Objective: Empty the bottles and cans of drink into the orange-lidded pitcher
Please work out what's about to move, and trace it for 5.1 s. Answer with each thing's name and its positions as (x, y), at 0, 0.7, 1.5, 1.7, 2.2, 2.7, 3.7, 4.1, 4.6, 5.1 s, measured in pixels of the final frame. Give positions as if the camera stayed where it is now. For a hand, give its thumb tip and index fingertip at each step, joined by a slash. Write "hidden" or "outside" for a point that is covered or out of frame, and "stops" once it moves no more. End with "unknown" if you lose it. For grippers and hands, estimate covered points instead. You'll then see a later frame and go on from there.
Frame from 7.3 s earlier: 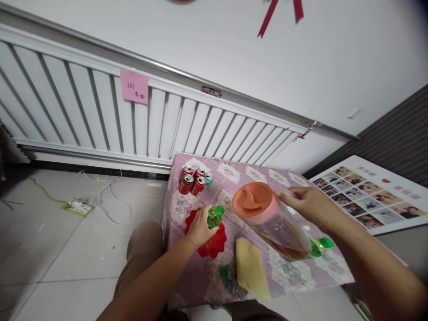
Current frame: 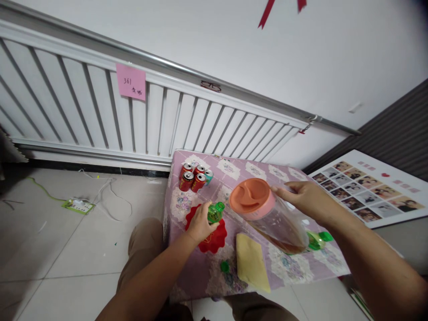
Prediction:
clear pitcher with orange lid: (269, 217) (262, 218) (259, 220) (259, 220) (259, 220) (259, 220) (259, 221) (259, 221) (256, 223) (254, 219)
right hand: (269, 187)/(291, 200) (261, 190)/(282, 202) (258, 192)/(278, 204) (258, 192)/(277, 204) (257, 192)/(279, 203) (256, 193)/(276, 204) (256, 192)/(275, 204) (256, 191)/(276, 204) (258, 194)/(274, 206) (275, 198)/(283, 214)

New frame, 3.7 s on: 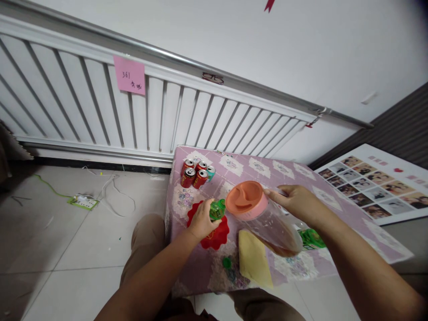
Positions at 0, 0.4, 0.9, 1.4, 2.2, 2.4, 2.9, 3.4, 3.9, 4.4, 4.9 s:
clear pitcher with orange lid: (264, 219) (264, 219) (261, 221) (261, 217) (251, 201) stops
green bottle cap: (227, 262) (227, 262) (227, 262) (227, 262) (227, 262) (227, 262) (229, 262) (231, 263) (231, 264) (271, 320) (270, 312)
right hand: (261, 189)/(282, 202) (261, 189)/(282, 202) (263, 191)/(280, 204) (281, 196)/(289, 212) (265, 206)/(260, 212) (257, 227)/(258, 222) (224, 266)/(219, 253) (226, 269)/(219, 259) (217, 271)/(213, 258) (278, 317)/(269, 307) (276, 312)/(269, 298)

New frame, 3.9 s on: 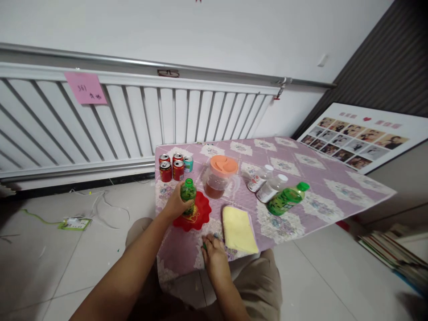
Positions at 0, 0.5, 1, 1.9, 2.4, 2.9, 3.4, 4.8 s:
green bottle cap: (215, 238) (257, 277) (250, 268) (245, 256) (219, 196) (193, 178) (190, 180) (190, 181)
right hand: (204, 248)/(199, 238) (261, 272)/(256, 267) (254, 265)/(252, 257) (249, 253)/(245, 246) (215, 198)/(218, 191) (193, 183)/(187, 177) (194, 183)/(182, 182) (184, 183)/(189, 174)

